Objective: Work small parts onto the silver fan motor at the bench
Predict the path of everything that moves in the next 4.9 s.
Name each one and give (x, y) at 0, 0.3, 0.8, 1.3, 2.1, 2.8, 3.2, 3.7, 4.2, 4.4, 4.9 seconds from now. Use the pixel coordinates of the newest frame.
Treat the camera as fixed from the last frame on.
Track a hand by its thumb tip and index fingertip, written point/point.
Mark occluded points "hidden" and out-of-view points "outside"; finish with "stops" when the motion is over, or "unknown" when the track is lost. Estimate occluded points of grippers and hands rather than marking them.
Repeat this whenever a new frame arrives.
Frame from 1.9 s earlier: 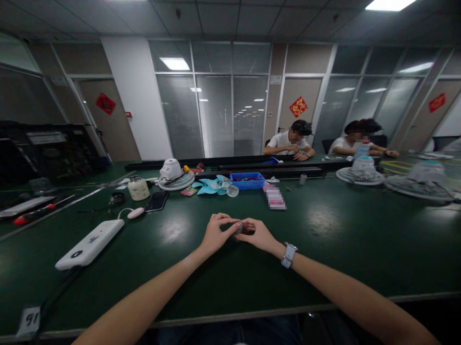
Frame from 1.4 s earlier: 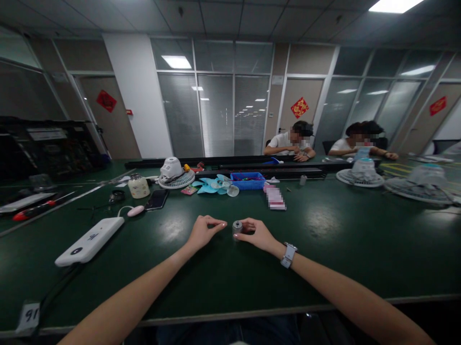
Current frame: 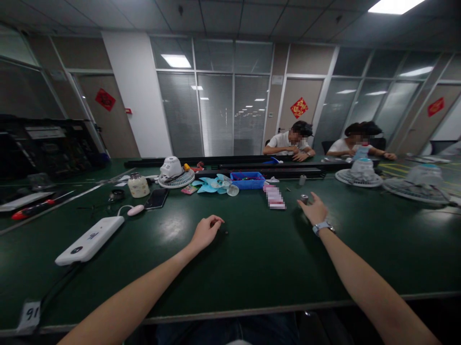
silver cylindrical fan motor: (291, 201) (303, 201) (303, 201) (303, 201) (303, 201) (303, 201) (306, 199) (282, 201) (239, 226) stops
tiny dark motor part: (227, 233) (227, 233) (227, 233) (270, 195) (303, 193) (303, 194) (289, 200) (267, 209) (238, 221) (238, 222) (235, 214)
left hand: (220, 221)/(223, 223) (217, 220)/(221, 221) (217, 220)/(221, 221) (219, 220)/(223, 223) (221, 223)/(224, 224) (221, 223)/(225, 224) (221, 223)/(225, 225) (223, 222)/(226, 223) (235, 225)/(236, 219) (237, 223)/(238, 218) (233, 216)/(235, 214)

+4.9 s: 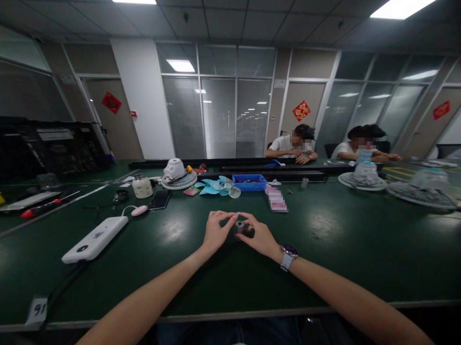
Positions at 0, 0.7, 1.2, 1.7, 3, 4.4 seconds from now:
silver cylindrical fan motor: (240, 228) (283, 201) (303, 202) (303, 203) hidden (306, 200)
tiny dark motor part: (238, 216) (234, 230) (230, 232) (230, 232) (295, 194) hidden
left hand: (236, 218)/(237, 216) (233, 229)/(231, 225) (222, 220)/(227, 224) (217, 218)/(224, 222) (220, 219)/(225, 223) (221, 220)/(227, 224)
right hand: (238, 237)/(238, 213) (279, 203)/(286, 191) (300, 202)/(308, 194) (237, 237)/(228, 228) (300, 196)/(297, 194) (302, 196)/(307, 193)

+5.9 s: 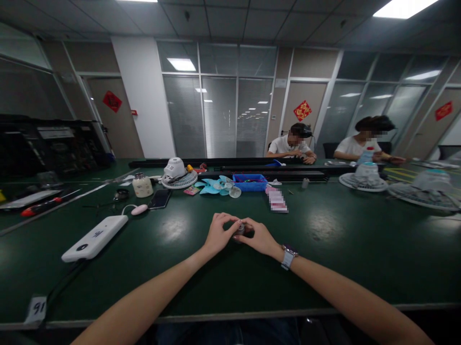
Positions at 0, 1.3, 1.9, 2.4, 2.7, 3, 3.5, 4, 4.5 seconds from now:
silver cylindrical fan motor: (240, 231) (309, 205) (309, 205) (309, 205) (309, 205) (309, 205) (309, 205) (310, 204) (286, 202)
tiny dark motor part: (241, 223) (232, 233) (229, 232) (272, 196) (310, 196) (306, 194) (309, 195) hidden hidden
left hand: (239, 222)/(240, 221) (227, 223)/(227, 223) (222, 220)/(224, 221) (223, 220)/(225, 221) (223, 220)/(225, 222) (223, 220)/(226, 222) (224, 221)/(226, 222) (224, 221)/(226, 222) (228, 221)/(229, 221)
right hand: (236, 240)/(236, 226) (304, 203)/(311, 200) (234, 239)/(226, 235) (277, 203)/(271, 198) (313, 197)/(311, 194) (310, 197)/(308, 194) (311, 198)/(309, 195) (307, 200)/(310, 195) (282, 203)/(287, 193)

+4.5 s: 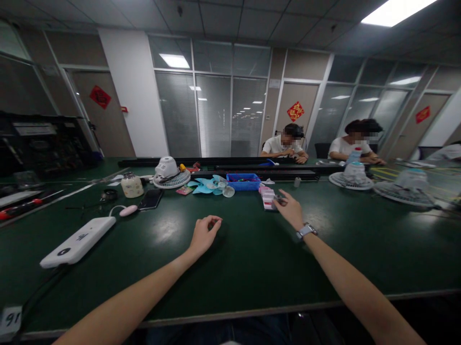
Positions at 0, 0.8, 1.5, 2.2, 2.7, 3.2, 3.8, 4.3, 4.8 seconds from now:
silver cylindrical fan motor: (277, 201) (236, 228) (244, 215) (296, 201) stops
tiny dark motor part: hidden (235, 222) (225, 232) (225, 229) (228, 226) (232, 222) (295, 196) (292, 195) (291, 193)
left hand: (220, 221)/(221, 221) (232, 222)/(233, 219) (224, 232)/(224, 230) (222, 228)/(222, 224) (213, 217)/(216, 217) (214, 218)/(217, 218) stops
right hand: (274, 202)/(279, 192) (230, 233)/(229, 212) (244, 218)/(244, 205) (292, 200)/(298, 193) (224, 242)/(214, 231) (242, 222)/(232, 221) (302, 197)/(296, 196) (297, 196)/(291, 195) (295, 196)/(291, 194)

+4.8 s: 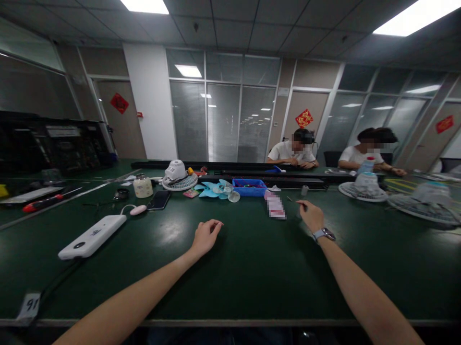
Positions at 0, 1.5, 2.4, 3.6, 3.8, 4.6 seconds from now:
silver cylindrical fan motor: (300, 211) (238, 230) (234, 236) (303, 213) stops
tiny dark motor part: (297, 201) (237, 225) (225, 228) hidden hidden (227, 239)
left hand: (221, 224)/(223, 226) (233, 231)/(233, 224) (225, 229)/(227, 228) (220, 221)/(219, 221) stops
right hand: (302, 205)/(298, 202) (236, 237)/(235, 221) (232, 244)/(231, 231) (230, 248)/(223, 234) (228, 250)/(220, 240) (240, 239)/(228, 237)

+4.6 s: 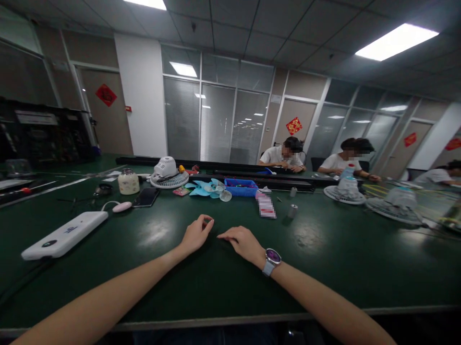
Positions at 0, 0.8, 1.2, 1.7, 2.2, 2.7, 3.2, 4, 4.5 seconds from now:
silver cylindrical fan motor: (292, 211) (292, 211) (292, 211) (295, 210) (228, 229) (226, 231) (228, 231) (295, 212) (293, 212)
tiny dark motor part: (218, 237) (291, 200) (292, 201) (267, 209) (229, 223) (228, 221) (219, 235) (216, 235) (216, 235)
left hand: (213, 221)/(211, 221) (213, 221)/(211, 221) (213, 222)/(212, 221) (215, 224)/(212, 222) (222, 225)/(222, 218) (224, 220)/(224, 219) (218, 235)/(218, 233) (211, 223)/(213, 224) (209, 222)/(212, 222)
right hand: (230, 236)/(219, 235) (296, 204)/(290, 200) (295, 204)/(291, 201) (288, 208)/(295, 201) (227, 231)/(231, 208) (224, 239)/(225, 214) (227, 239)/(228, 217) (289, 210)/(299, 202) (217, 250)/(211, 234)

